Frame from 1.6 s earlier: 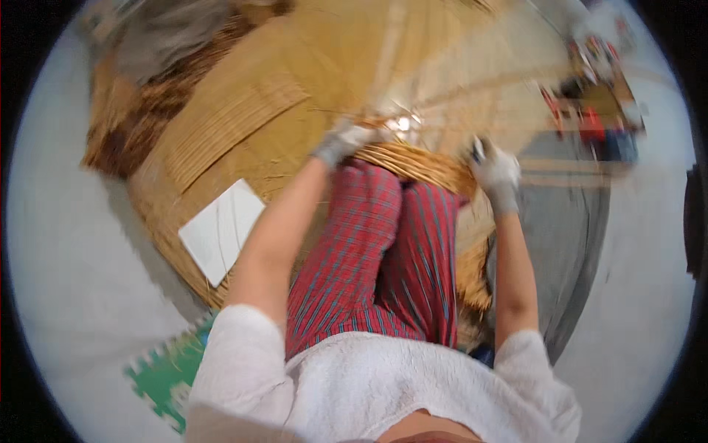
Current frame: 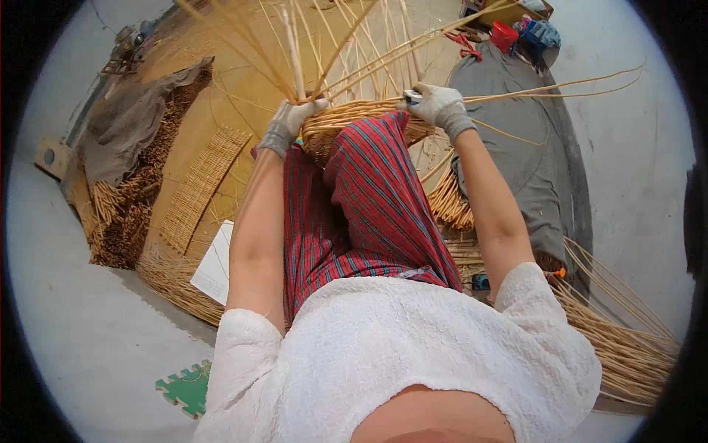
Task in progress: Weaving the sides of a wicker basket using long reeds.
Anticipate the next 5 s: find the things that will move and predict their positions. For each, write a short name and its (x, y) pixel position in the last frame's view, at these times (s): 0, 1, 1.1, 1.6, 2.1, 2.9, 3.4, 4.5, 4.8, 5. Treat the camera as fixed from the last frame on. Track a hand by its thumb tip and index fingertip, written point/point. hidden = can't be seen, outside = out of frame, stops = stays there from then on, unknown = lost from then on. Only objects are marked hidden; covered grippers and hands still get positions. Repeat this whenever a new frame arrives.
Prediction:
wicker basket with upright stakes: (360, 120) (340, 157) (330, 159) (329, 158) (335, 156) (332, 154) (339, 163) stops
small white tape measure: (413, 96) (392, 143) (386, 150) (414, 247) (414, 247) (414, 247) hidden (379, 22) (323, 15) (382, 1)
left hand: (326, 101)/(323, 102) (276, 156)/(279, 147) (280, 170)/(273, 160) (347, 168)/(346, 141) (350, 160)/(351, 150) (282, 157)/(283, 152) (275, 170)/(279, 165) (217, 92)/(218, 81) (234, 53)/(219, 35) (231, 48)/(226, 31)
right hand: (400, 107)/(419, 94) (381, 148)/(395, 130) (380, 149)/(390, 132) (378, 197)/(363, 154) (367, 160)/(365, 141) (388, 166)/(379, 145) (395, 238)/(389, 221) (375, 25)/(379, 26) (320, 18)/(326, 18) (369, 2)/(380, 1)

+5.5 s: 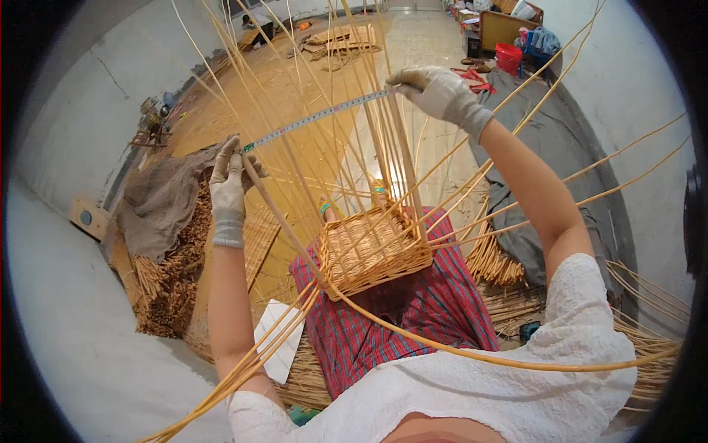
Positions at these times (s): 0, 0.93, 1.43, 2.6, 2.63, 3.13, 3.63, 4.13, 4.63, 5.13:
wicker basket with upright stakes: (373, 251) (361, 252) (371, 260) (369, 251) (369, 251) (369, 251) (369, 251) (369, 251) (369, 251) (358, 252)
small white tape measure: (398, 89) (434, 72) hidden (398, 82) (403, 78) (400, 91) (402, 90) (396, 87) (398, 107) (450, 320)
left hand: (236, 154)/(239, 140) (282, 213)/(284, 200) (307, 270)/(308, 258) (244, 151)/(237, 132) (245, 149)/(239, 131) (237, 149)/(240, 137) (243, 145)/(247, 135) (239, 149)/(242, 135) (247, 172)/(238, 154) (338, 306)/(334, 295)
right hand: (397, 88)/(391, 82) (434, 79)/(419, 58) (453, 76)/(442, 68) (397, 82)/(391, 77) (400, 81)/(394, 76) (400, 93)/(388, 83) (409, 91)/(384, 81) (397, 87)/(380, 81) (394, 111)/(376, 93) (391, 280)/(382, 268)

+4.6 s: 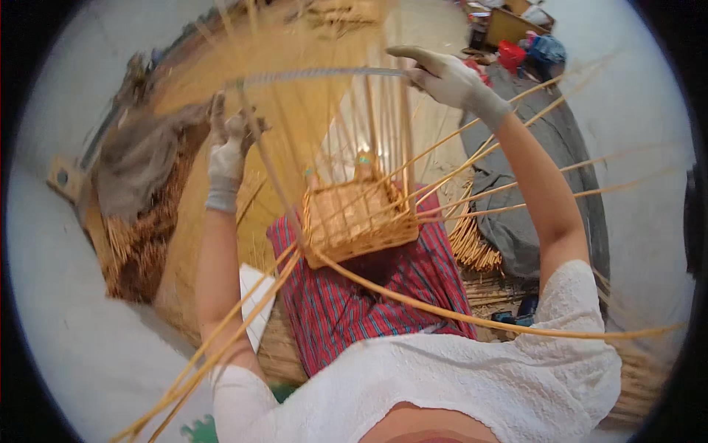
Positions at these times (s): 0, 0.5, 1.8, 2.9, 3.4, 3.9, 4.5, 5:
wicker basket with upright stakes: (358, 221) (347, 217) (348, 218) (348, 222) (337, 225) (350, 224) (348, 219) (340, 225)
small white tape measure: (414, 74) (433, 300) stops
long weaving reed: hidden (455, 128) (463, 114) (482, 199) (476, 162) (468, 124) (360, 125) (505, 198)
left hand: (240, 120)/(232, 100) (319, 274)/(315, 261) (333, 241)/(324, 234) (339, 235)/(334, 235) (326, 229)/(326, 234) (330, 221)/(316, 218) (370, 211)/(370, 222) (374, 216)/(367, 214)
right hand: (409, 77)/(393, 57) (380, 250)/(372, 237) (364, 193)/(364, 185) (399, 229)/(403, 221) (350, 170)/(351, 144) (405, 202)/(406, 197) (366, 168)/(353, 131) (434, 192)/(416, 199)

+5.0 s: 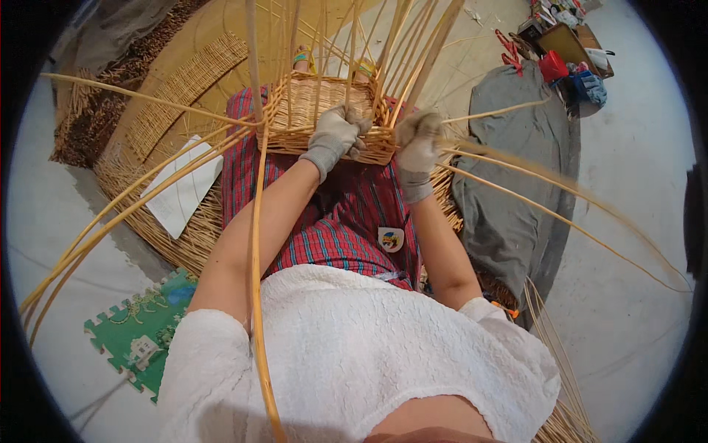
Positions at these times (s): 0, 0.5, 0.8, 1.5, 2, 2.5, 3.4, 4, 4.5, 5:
wicker basket with upright stakes: (323, 117) (326, 117) (330, 119) (336, 117) (333, 122) (335, 122) (336, 127) (336, 127) (336, 127) (332, 116)
long weaving reed: (531, 168) (549, 170) (570, 158) (535, 172) (535, 172) (535, 172) (535, 172) hidden hidden hidden
long weaving reed: hidden hidden hidden hidden hidden hidden (87, 195) (199, 329) (478, 157) (490, 157)
long thick weaving reed: (256, 288) (256, 288) (256, 288) (256, 288) (256, 288) (256, 288) (256, 288) (227, 250) (203, 238) (227, 250)
left hand: (362, 124)/(356, 118) (368, 121)/(352, 123) (366, 118)/(355, 120) (309, 139)/(331, 107) (313, 149)/(327, 117) (336, 146)/(356, 116) (227, 136)/(222, 131) (282, 170)/(271, 121) (219, 176)/(238, 158) (300, 146)/(280, 119)
right hand: (447, 125)/(422, 123) (415, 111)/(397, 114) (435, 112)/(413, 127) (367, 138)/(370, 111) (364, 147)/(365, 119) (345, 93)/(353, 88) (288, 207)/(280, 191) (231, 294)/(234, 278) (381, 117)/(361, 135) (378, 131)/(379, 122)

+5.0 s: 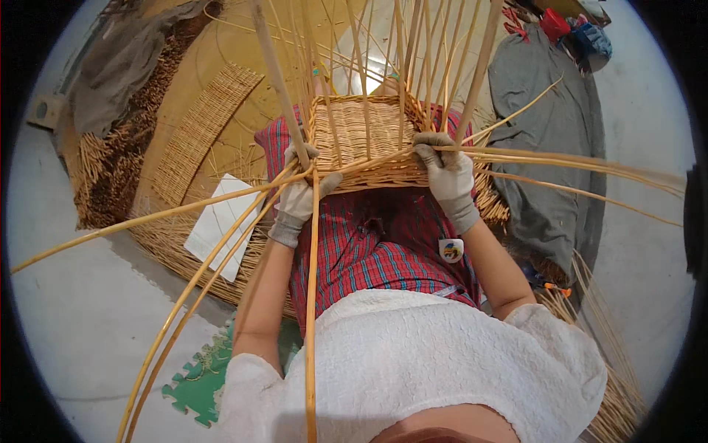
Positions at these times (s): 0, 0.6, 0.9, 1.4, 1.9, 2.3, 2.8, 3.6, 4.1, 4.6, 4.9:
long weaving reed: (531, 157) (357, 111) (334, 113) (551, 163) (430, 96) (565, 122) (575, 177) (577, 188) stops
left hand: (343, 178)/(315, 154) (342, 167)/(314, 156) (325, 159)/(305, 143) (370, 161)/(359, 149) (370, 150)/(361, 159) (385, 147)/(367, 147) (422, 155)/(410, 149) (437, 165)/(414, 129) (438, 171)/(447, 127) (364, 132)/(374, 125) (455, 73)/(437, 62)
right hand: (418, 148)/(418, 139) (366, 119)/(361, 101) (347, 98)/(352, 52) (434, 155)/(437, 149) (413, 97)/(421, 53) (490, 143)/(459, 147) (517, 166)/(523, 161) (535, 126)/(529, 121) (497, 165)/(490, 154) (428, 154)/(441, 136) (426, 145)/(444, 136)

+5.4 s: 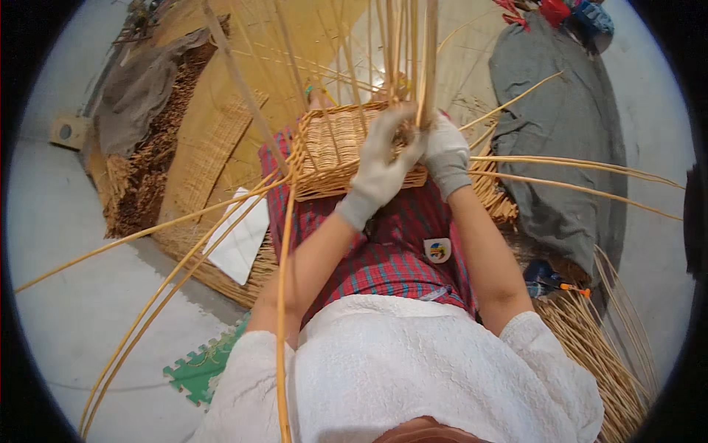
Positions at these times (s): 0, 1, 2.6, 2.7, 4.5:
long thick weaving reed: (281, 310) (442, 124) (510, 73) (518, 82) (552, 153)
left hand: (414, 143)/(409, 116) (261, 154)/(295, 152) (340, 152)/(335, 153) (340, 150)/(335, 153) (290, 210)/(286, 201)
right hand: (418, 131)/(426, 119) (414, 125)/(419, 124) (430, 111)/(420, 105) (435, 117)/(423, 112) (272, 303)/(242, 284)

